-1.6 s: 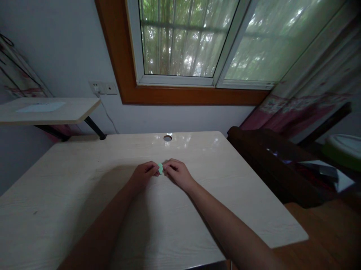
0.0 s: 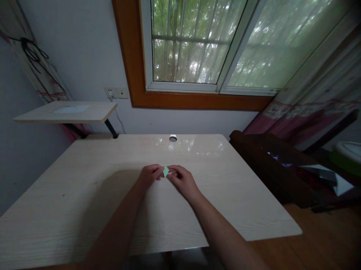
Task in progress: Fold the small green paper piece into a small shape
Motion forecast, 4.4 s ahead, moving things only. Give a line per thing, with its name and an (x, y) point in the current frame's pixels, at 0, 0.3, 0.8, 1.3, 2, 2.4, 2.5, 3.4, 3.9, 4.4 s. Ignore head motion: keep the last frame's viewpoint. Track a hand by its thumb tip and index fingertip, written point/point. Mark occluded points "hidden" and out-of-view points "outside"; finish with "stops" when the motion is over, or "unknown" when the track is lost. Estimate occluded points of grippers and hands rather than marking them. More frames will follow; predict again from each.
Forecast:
small green folded paper: (166, 172) (165, 170) (164, 166) (164, 166) (163, 166) (164, 163) (164, 160) (164, 159) (164, 160) (167, 161)
left hand: (163, 168)/(164, 175) (163, 167)/(163, 174) (161, 163)/(162, 169) (162, 163)/(162, 168) (161, 164)/(162, 168) (162, 160)/(162, 164) (163, 158)/(162, 162) (162, 157)/(161, 160) (162, 158)/(162, 162) (164, 160)/(164, 163)
right hand: (170, 175)/(168, 169) (172, 173)/(171, 167) (173, 171)/(169, 165) (169, 170)/(167, 167) (169, 165)/(168, 168) (170, 161)/(168, 163) (170, 161)/(168, 162) (168, 160)/(166, 159) stops

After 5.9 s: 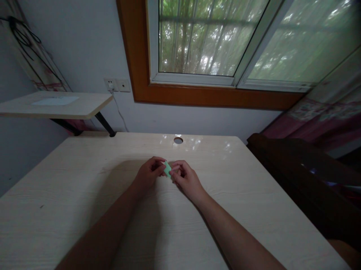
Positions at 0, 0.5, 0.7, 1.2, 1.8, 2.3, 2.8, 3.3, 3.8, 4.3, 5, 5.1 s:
left hand: (166, 167)/(165, 163) (166, 167)/(164, 164) (166, 167)/(164, 164) (167, 167)/(164, 165) (168, 174)/(168, 166) (168, 173)/(168, 169) (168, 170)/(167, 169) (167, 167)/(166, 169) (169, 171)/(165, 168) stops

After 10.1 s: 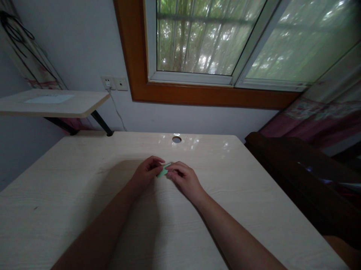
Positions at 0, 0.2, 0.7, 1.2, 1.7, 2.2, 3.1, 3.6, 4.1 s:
left hand: (164, 167)/(163, 163) (164, 168)/(163, 163) (164, 169)/(164, 165) (165, 169)/(164, 165) (166, 173)/(163, 169) (166, 173)/(164, 173) (167, 171)/(163, 166) stops
right hand: (168, 173)/(165, 171) (166, 175)/(165, 173) (167, 175)/(166, 173) (167, 175)/(165, 176) (172, 168)/(169, 170) stops

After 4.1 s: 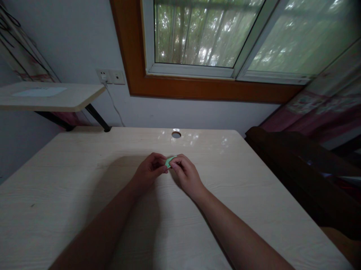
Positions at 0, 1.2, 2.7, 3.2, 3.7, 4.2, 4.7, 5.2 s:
right hand: (173, 164)/(171, 167) (173, 164)/(172, 167) (171, 167)/(173, 166) (172, 167)/(174, 166) (172, 167)/(174, 166) (172, 167)/(172, 164) (171, 166)/(173, 165) (173, 163)/(177, 160)

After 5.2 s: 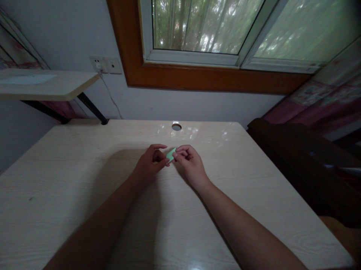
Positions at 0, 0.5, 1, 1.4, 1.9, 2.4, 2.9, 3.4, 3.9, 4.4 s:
left hand: (169, 160)/(165, 148) (168, 159)/(164, 148) (170, 161)/(165, 147) (170, 161)/(165, 146) (171, 162)/(167, 147) (170, 162)/(167, 147) (171, 162)/(167, 151) (168, 158)/(166, 161) (166, 155)/(164, 156) (165, 155)/(164, 157)
right hand: (174, 154)/(178, 152) (172, 156)/(176, 150) (173, 157)/(176, 151) (175, 153)/(178, 149) (172, 156)/(175, 148) (174, 155)/(178, 147) (177, 151)/(180, 146) (174, 155)/(177, 148) (171, 156)/(170, 152) (172, 157)/(169, 154)

